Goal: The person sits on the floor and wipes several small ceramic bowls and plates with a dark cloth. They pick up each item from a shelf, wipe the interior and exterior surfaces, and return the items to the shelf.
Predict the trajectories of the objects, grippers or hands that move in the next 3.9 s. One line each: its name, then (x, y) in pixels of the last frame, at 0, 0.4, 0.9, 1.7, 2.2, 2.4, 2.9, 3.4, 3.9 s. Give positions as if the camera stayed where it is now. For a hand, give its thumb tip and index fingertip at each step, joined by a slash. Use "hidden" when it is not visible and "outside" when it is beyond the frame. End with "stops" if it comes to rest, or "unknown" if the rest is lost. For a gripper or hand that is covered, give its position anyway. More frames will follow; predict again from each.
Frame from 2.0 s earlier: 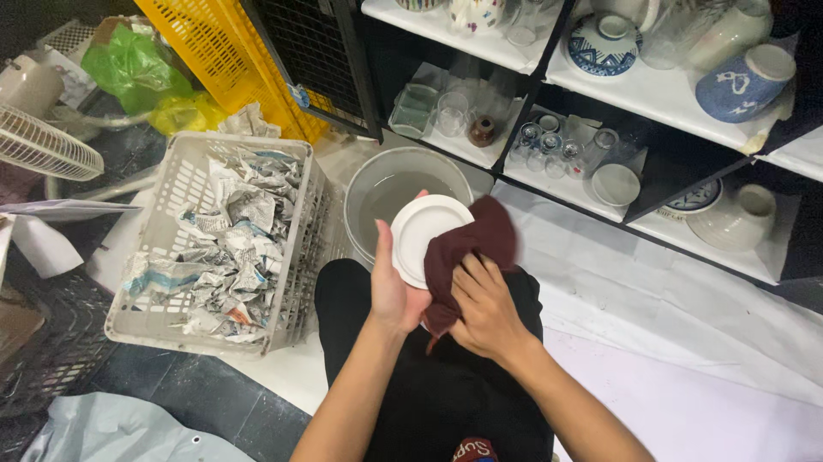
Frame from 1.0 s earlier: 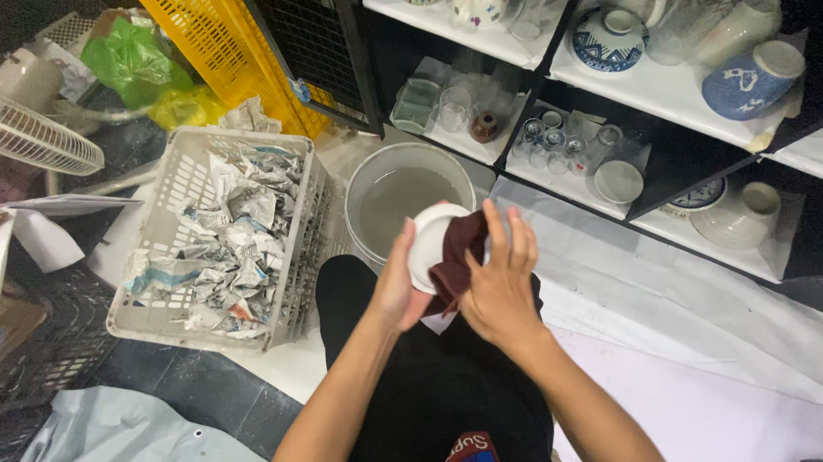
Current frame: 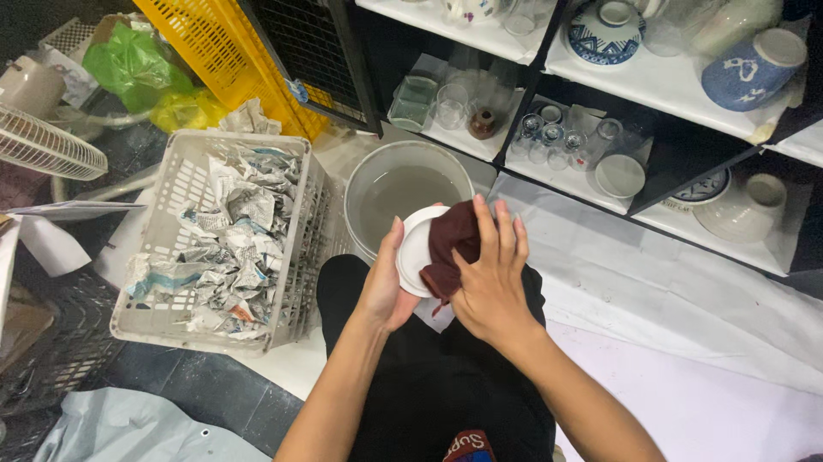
small white ceramic plate: (431, 250) (427, 249) (430, 252) (415, 250) (426, 253) (417, 250) (449, 269) (465, 269) (479, 266)
dark maroon cloth: (453, 246) (431, 255) (451, 264) (440, 265) (453, 254) (440, 258) (500, 271) (506, 267) (520, 236)
left hand: (396, 218)/(443, 207) (394, 218)/(442, 215) (401, 220)/(448, 211) (380, 214)/(425, 210) (396, 217)/(435, 220) (383, 217)/(429, 213) (446, 255)/(457, 229) (466, 258)/(442, 203) (482, 263)/(484, 250)
right hand: (432, 272)/(446, 240) (412, 303)/(422, 267) (454, 295)/(448, 259) (456, 313)/(438, 286) (421, 304)/(414, 257) (436, 316)/(430, 285) (503, 291)/(487, 268) (513, 251)/(485, 239) (511, 229)/(484, 244)

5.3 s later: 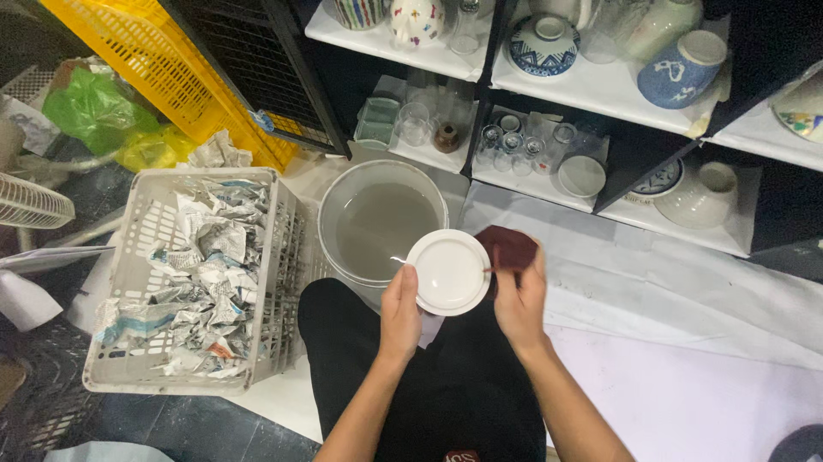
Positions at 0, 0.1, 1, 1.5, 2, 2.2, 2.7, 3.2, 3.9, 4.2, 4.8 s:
small white ceramic plate: (449, 272) (449, 271) (459, 274) (547, 257) (635, 294) (660, 297) (663, 224) (630, 191) (618, 188) (624, 186) (639, 185)
dark maroon cloth: (507, 249) (499, 262) (492, 267) (576, 285) (622, 357) (634, 352) (633, 284) (607, 245) (582, 236) (594, 234) (632, 284)
left hand: (408, 271)/(435, 268) (410, 271)/(435, 265) (423, 264)/(445, 265) (498, 245)/(526, 247) (596, 269)/(616, 280) (623, 269)/(639, 284) (580, 282)/(579, 279) (539, 305)/(540, 308) (508, 327)/(508, 327) (520, 325)/(523, 327) (629, 297)/(624, 275)
right hand: (497, 259)/(494, 243) (486, 277)/(494, 249) (489, 287)/(491, 247) (581, 281)/(557, 276) (645, 324)/(625, 324) (654, 324)/(636, 324) (666, 241)/(651, 244) (636, 199)/(632, 212) (625, 195)/(613, 216) (643, 202)/(620, 212) (672, 259)/(650, 260)

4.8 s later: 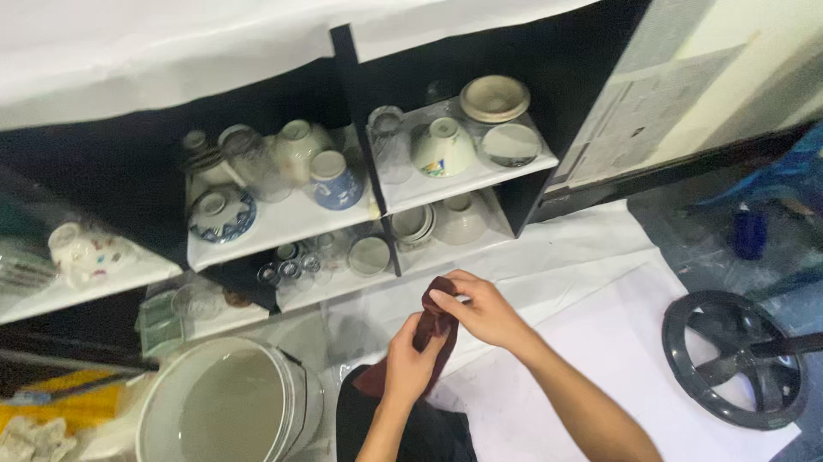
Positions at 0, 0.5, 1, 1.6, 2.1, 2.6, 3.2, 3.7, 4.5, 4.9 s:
dark maroon cloth: (435, 327) (437, 360) (427, 382) (356, 405) (297, 451) outside (264, 460) outside outside outside
shallow cream ceramic dish: (495, 98) (501, 109) (504, 111) (480, 183) (226, 349) (131, 371) (124, 392) (201, 363) (231, 438) outside
left hand: (444, 335)/(432, 317) (447, 377)/(439, 378) (445, 401)/(436, 390) (365, 410)/(356, 412) (300, 454)/(286, 451) outside outside outside/(236, 454) outside/(232, 447) outside/(199, 448)
right hand: (439, 298)/(434, 301) (515, 113)/(514, 141) (520, 117)/(516, 131) (515, 191)/(512, 209) (275, 328)/(289, 335) (181, 345)/(200, 336) (183, 359)/(186, 351) (241, 347)/(254, 351) (275, 414)/(283, 426) (264, 443)/(277, 451)

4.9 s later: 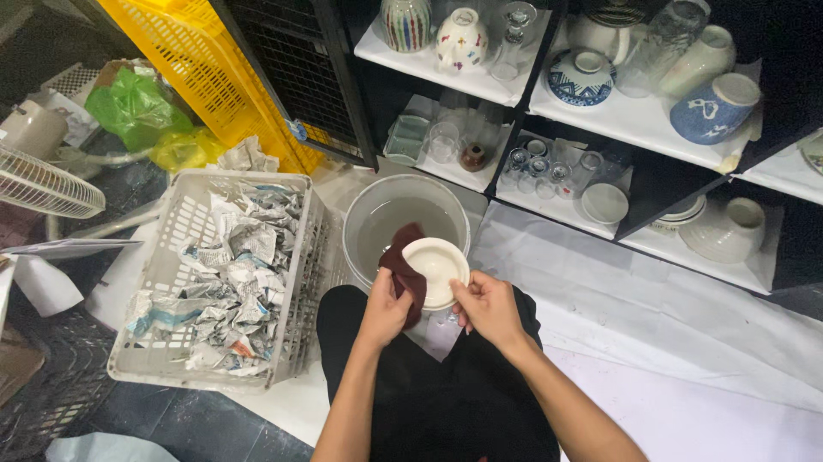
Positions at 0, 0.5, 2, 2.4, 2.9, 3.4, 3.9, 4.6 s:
dark maroon cloth: (405, 267) (414, 283) (436, 274) (437, 273) (440, 284) (438, 293) (440, 299) (437, 287)
shallow cream ceramic dish: (433, 272) (437, 274) (439, 271) (434, 276) (447, 285) (450, 296) (456, 310) (435, 280)
left hand: (417, 284)/(409, 250) (421, 267)/(414, 256) (428, 273)/(422, 247) (427, 279)/(421, 250) (434, 276)/(432, 263) (435, 285)/(438, 271) (438, 293)/(442, 279) (422, 277)/(421, 260)
right hand: (453, 283)/(453, 296) (456, 285)/(456, 297) (503, 236)/(486, 249) (465, 278)/(474, 246) (461, 272)/(464, 267) (459, 278)/(463, 276) (456, 289)/(455, 281) (453, 282)/(458, 261)

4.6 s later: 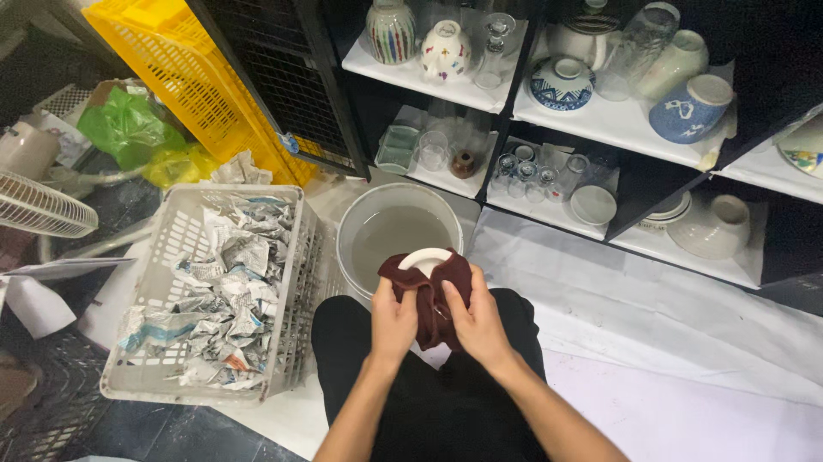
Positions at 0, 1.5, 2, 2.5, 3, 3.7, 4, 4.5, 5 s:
dark maroon cloth: (431, 290) (428, 289) (430, 272) (429, 276) (438, 282) (443, 284) (441, 290) (462, 298) (459, 299)
shallow cream ceramic dish: (428, 282) (438, 298) (428, 262) (428, 265) (441, 267) (446, 268) (448, 273) (449, 273) (449, 259)
left hand: (415, 280)/(414, 263) (423, 285)/(426, 270) (414, 262)/(408, 244) (431, 272)/(418, 245) (432, 282)/(429, 247) (430, 271)/(431, 246) (431, 281)/(432, 246) (411, 283)/(425, 269) (438, 306)/(440, 287)
right hand: (445, 284)/(451, 263) (443, 278)/(445, 271) (449, 262)/(449, 243) (442, 283)/(448, 244) (453, 271)/(466, 249) (455, 275)/(465, 253) (468, 267)/(461, 249) (479, 255)/(465, 241) (475, 255)/(474, 238)

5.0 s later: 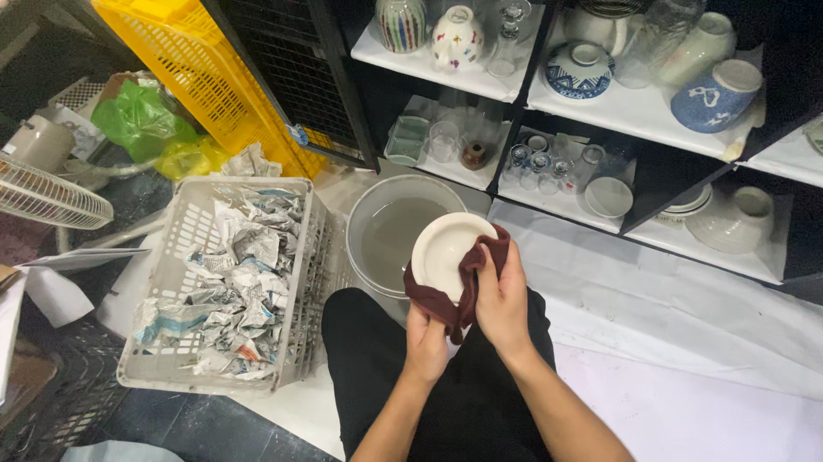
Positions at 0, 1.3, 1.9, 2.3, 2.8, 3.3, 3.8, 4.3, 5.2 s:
dark maroon cloth: (464, 295) (445, 283) (446, 289) (437, 282) (432, 276) (448, 288) (449, 281) (440, 267) (445, 254)
shallow cream ceramic dish: (454, 255) (431, 286) (434, 286) (445, 297) (442, 290) (439, 281) (433, 282) (452, 286) (464, 268)
left hand: (443, 302)/(445, 283) (394, 287)/(404, 269) (398, 293)/(412, 274) (413, 279)/(428, 264) (425, 283)/(425, 267) (418, 287)/(414, 270) (396, 286)/(413, 265) (419, 271)/(429, 255) (428, 258)/(438, 239)
right hand: (481, 251)/(480, 233) (466, 264)/(451, 253) (467, 271)/(459, 256) (456, 265)/(449, 252) (461, 253)/(444, 248) (491, 270)/(469, 256) (470, 259)/(456, 250) (455, 243)/(443, 242) (468, 230)/(458, 229)

